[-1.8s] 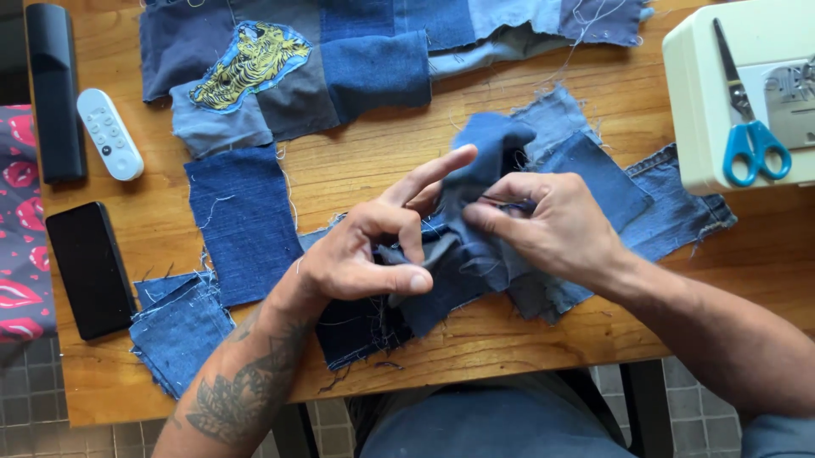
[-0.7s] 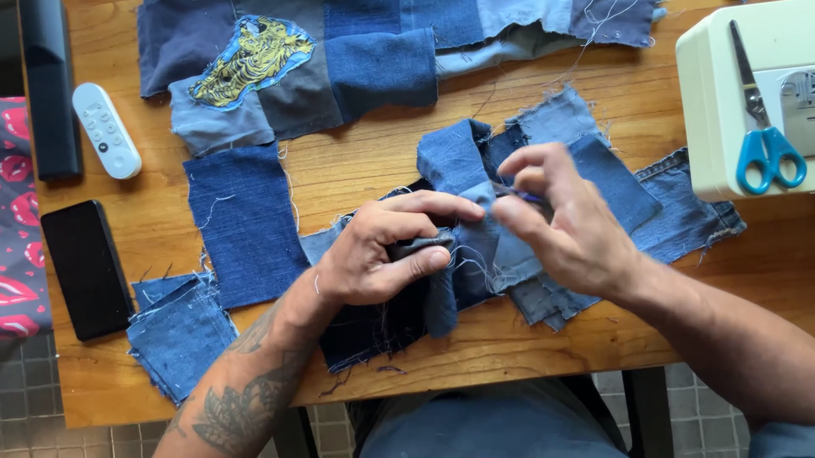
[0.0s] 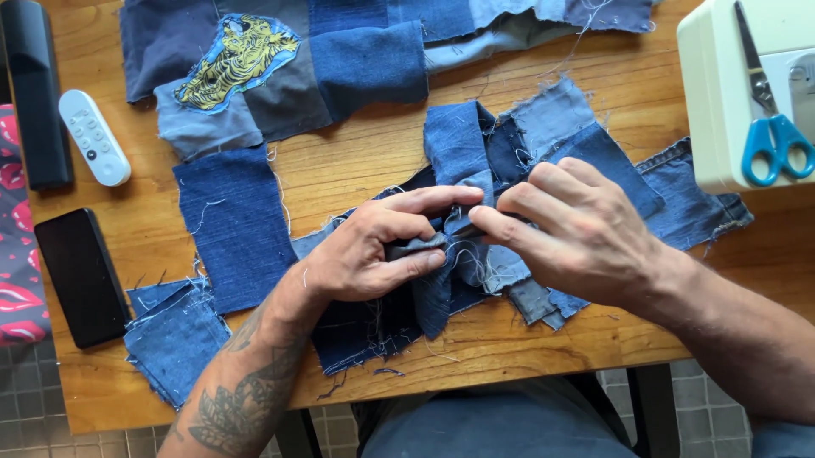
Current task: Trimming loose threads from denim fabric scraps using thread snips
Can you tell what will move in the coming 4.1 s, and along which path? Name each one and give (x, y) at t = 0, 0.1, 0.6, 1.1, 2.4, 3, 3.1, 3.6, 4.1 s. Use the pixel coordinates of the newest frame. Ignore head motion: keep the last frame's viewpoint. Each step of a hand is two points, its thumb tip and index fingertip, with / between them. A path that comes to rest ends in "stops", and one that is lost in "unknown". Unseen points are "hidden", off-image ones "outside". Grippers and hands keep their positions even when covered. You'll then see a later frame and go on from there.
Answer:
left hand: (442, 257)/(417, 265) (444, 257)/(421, 264) (447, 261)/(426, 265) (445, 266)/(429, 269) (440, 271)/(428, 275) (436, 273)/(431, 278) (436, 273)/(430, 278) (431, 269)/(417, 278) (423, 267)/(414, 273)
right hand: (478, 230)/(473, 212) (477, 230)/(473, 213) (486, 222)/(474, 218) (494, 219)/(474, 220) stops

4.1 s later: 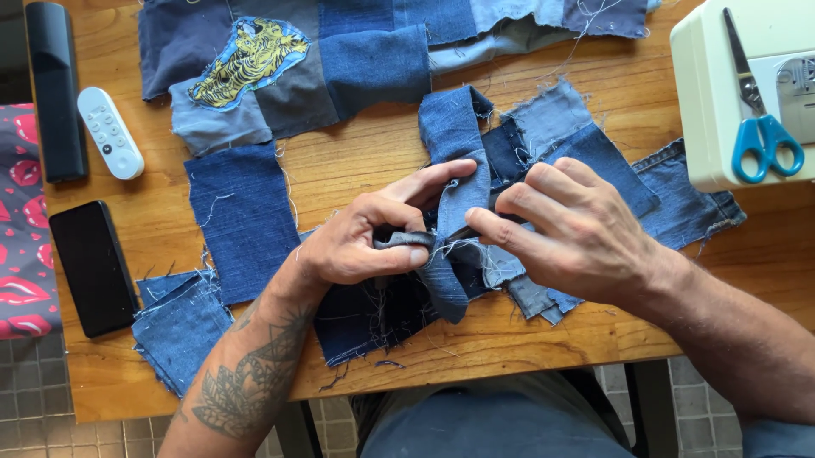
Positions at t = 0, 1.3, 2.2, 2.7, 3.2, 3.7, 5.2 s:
blue-handled thread snips: (466, 233) (461, 233) (461, 239) (462, 242) (510, 205) (580, 174) hidden
frayed denim patchwork panel: (461, 210) (459, 212) (457, 215) (459, 214) (463, 208) (487, 206) (444, 201)
left hand: (425, 257)/(417, 264) (419, 257)/(409, 264) (414, 255)/(399, 263) (410, 248)/(390, 259) (418, 271)/(405, 273) (417, 257)/(413, 234) (447, 247)/(450, 174)
right hand: (493, 217)/(470, 215) (484, 221)/(466, 217) (472, 236)/(464, 222) (476, 237)/(463, 223) (465, 231)/(485, 228) (514, 171)/(490, 169) (467, 198)/(450, 183)

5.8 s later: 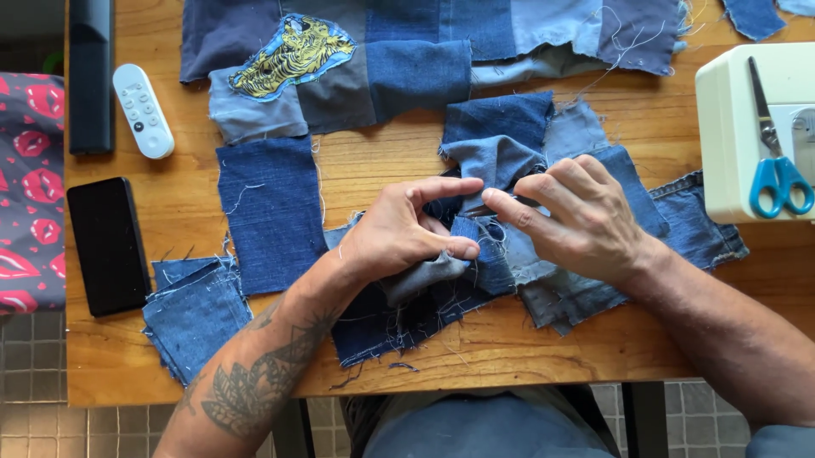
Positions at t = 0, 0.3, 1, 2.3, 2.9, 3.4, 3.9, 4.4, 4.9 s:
blue-handled thread snips: (484, 211) (482, 213) hidden (498, 207) (596, 170) (683, 163) (651, 194) (614, 282) (617, 324)
small grey and blue denim piece: (456, 262) (456, 263) (458, 262) (457, 259) (491, 237) (448, 229) (423, 267) (516, 342) (522, 343)
frayed denim patchwork panel: (474, 216) (472, 218) (475, 216) (479, 212) (486, 223) (464, 243) stops
left hand: (477, 255)/(484, 188) (477, 256)/(484, 189) (476, 259)/(487, 191) (475, 261)/(468, 139) (464, 237)/(438, 138) (432, 226)/(417, 171) (427, 243)/(407, 227) (495, 344)/(490, 281) (494, 378)/(506, 368)
right hand: (500, 207)/(485, 196) (506, 204)/(483, 198) (518, 200)/(487, 197) (523, 203)/(507, 185) (537, 176)/(538, 177) (654, 132)/(640, 140) (617, 168)/(587, 170) (561, 298)/(542, 253) (568, 342)/(544, 293)

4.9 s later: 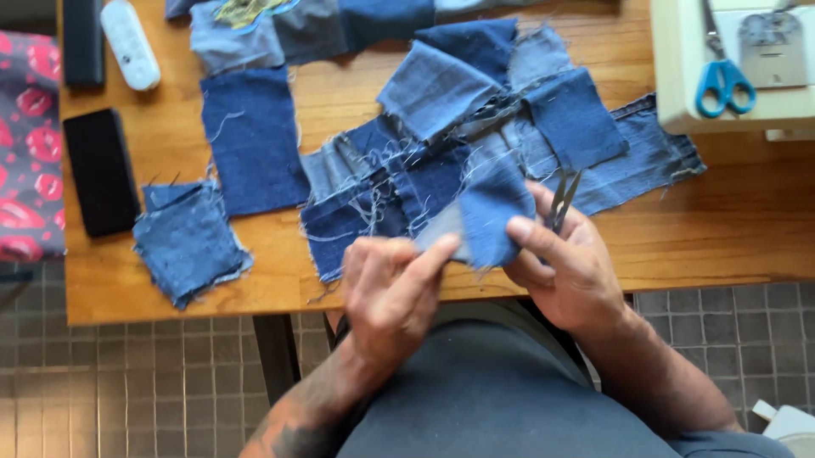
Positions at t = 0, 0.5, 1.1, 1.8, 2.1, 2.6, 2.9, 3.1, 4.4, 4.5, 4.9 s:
blue-handled thread snips: (560, 206) (511, 280) (566, 305) (502, 292) (487, 291) (491, 289) (493, 288) (494, 287) (473, 31) (466, 4) (451, 34)
small grey and blue denim piece: (471, 223) (456, 232) (462, 266) (471, 291) (474, 291) (476, 291) (469, 293) (468, 293) (442, 92) (444, 76) (450, 77)
left hand: (442, 248)/(451, 235) (440, 258)/(421, 207) (456, 300)/(451, 250) (467, 317)/(474, 265) (465, 317)/(471, 263) (462, 315)/(476, 266) (466, 324)/(474, 265) (463, 322)/(474, 268) (451, 97)/(450, 33) (448, 77)/(445, 20) (445, 78)/(454, 42)
right hand: (515, 224)/(497, 187) (472, 294)/(478, 313) (570, 316)/(522, 296) (500, 296)/(473, 279) (496, 296)/(464, 276) (472, 317)/(457, 284) (482, 303)/(456, 272) (502, 292)/(473, 273) (480, 40)/(480, 16) (474, 17)/outside (470, 33)/(454, 19)

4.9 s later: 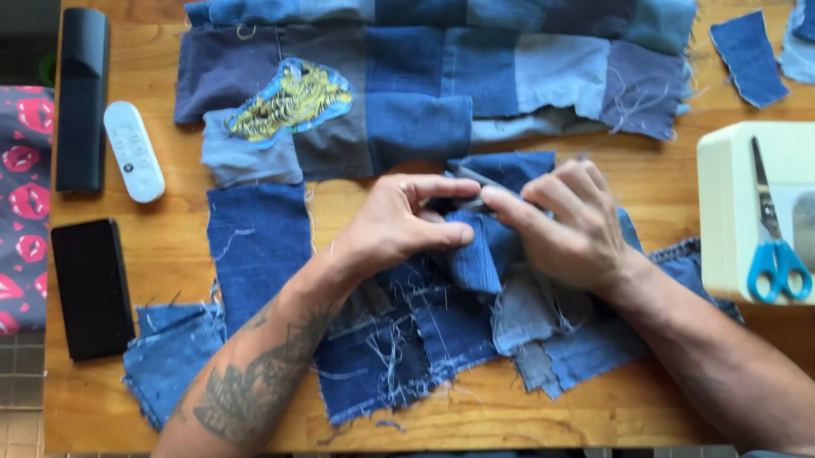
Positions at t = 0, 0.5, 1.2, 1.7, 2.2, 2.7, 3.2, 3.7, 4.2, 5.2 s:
blue-handled thread snips: (481, 206) (469, 214) (479, 218) (472, 218) (481, 218) (476, 222) (489, 216) (478, 222) (492, 219) (499, 223)
left hand: (471, 238)/(478, 193) (467, 248)/(479, 205) (465, 251)/(478, 202) (466, 252)/(479, 201) (466, 252)/(482, 202) (467, 253)/(483, 201) (465, 255)/(483, 199) (466, 256)/(485, 202) (465, 258)/(484, 200) (462, 260)/(478, 196)
right hand: (502, 206)/(486, 194) (504, 222)/(474, 207) (509, 218)/(477, 208) (502, 222)/(471, 207) (509, 222)/(478, 206) (511, 217)/(476, 210) (514, 207)/(481, 206) (507, 217)/(474, 210) (512, 212)/(482, 213) (532, 217)/(485, 215)

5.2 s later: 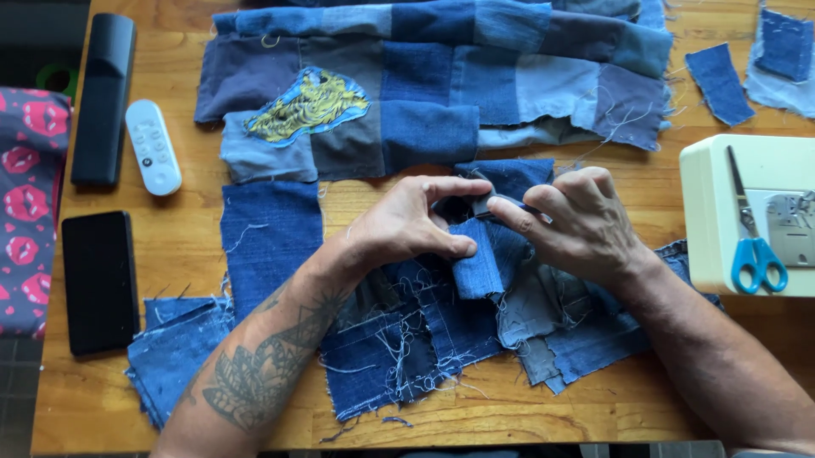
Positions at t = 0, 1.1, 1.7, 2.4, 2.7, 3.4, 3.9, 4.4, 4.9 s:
blue-handled thread snips: (509, 210) (497, 214) (502, 214) (540, 222) (522, 243) (505, 315) (491, 224) stops
small grey and blue denim piece: (475, 234) (476, 236) (477, 236) (486, 188) (492, 179) (486, 212) (466, 233) (469, 237) (474, 238)
left hand: (470, 251)/(485, 191) (470, 249)/(485, 190) (469, 250)/(484, 189) (484, 220)/(473, 137) (467, 184)/(474, 147) (478, 232)/(481, 186) (473, 249)/(484, 198) (474, 253)/(484, 203) (475, 252)/(486, 206)
right hand: (541, 205)/(497, 203) (539, 207)/(491, 201) (544, 205)/(496, 204) (502, 228)/(528, 203) (501, 220)/(501, 214) (477, 284)/(475, 268) (494, 235)/(487, 188) (503, 217)/(491, 206) (510, 223)/(484, 215)

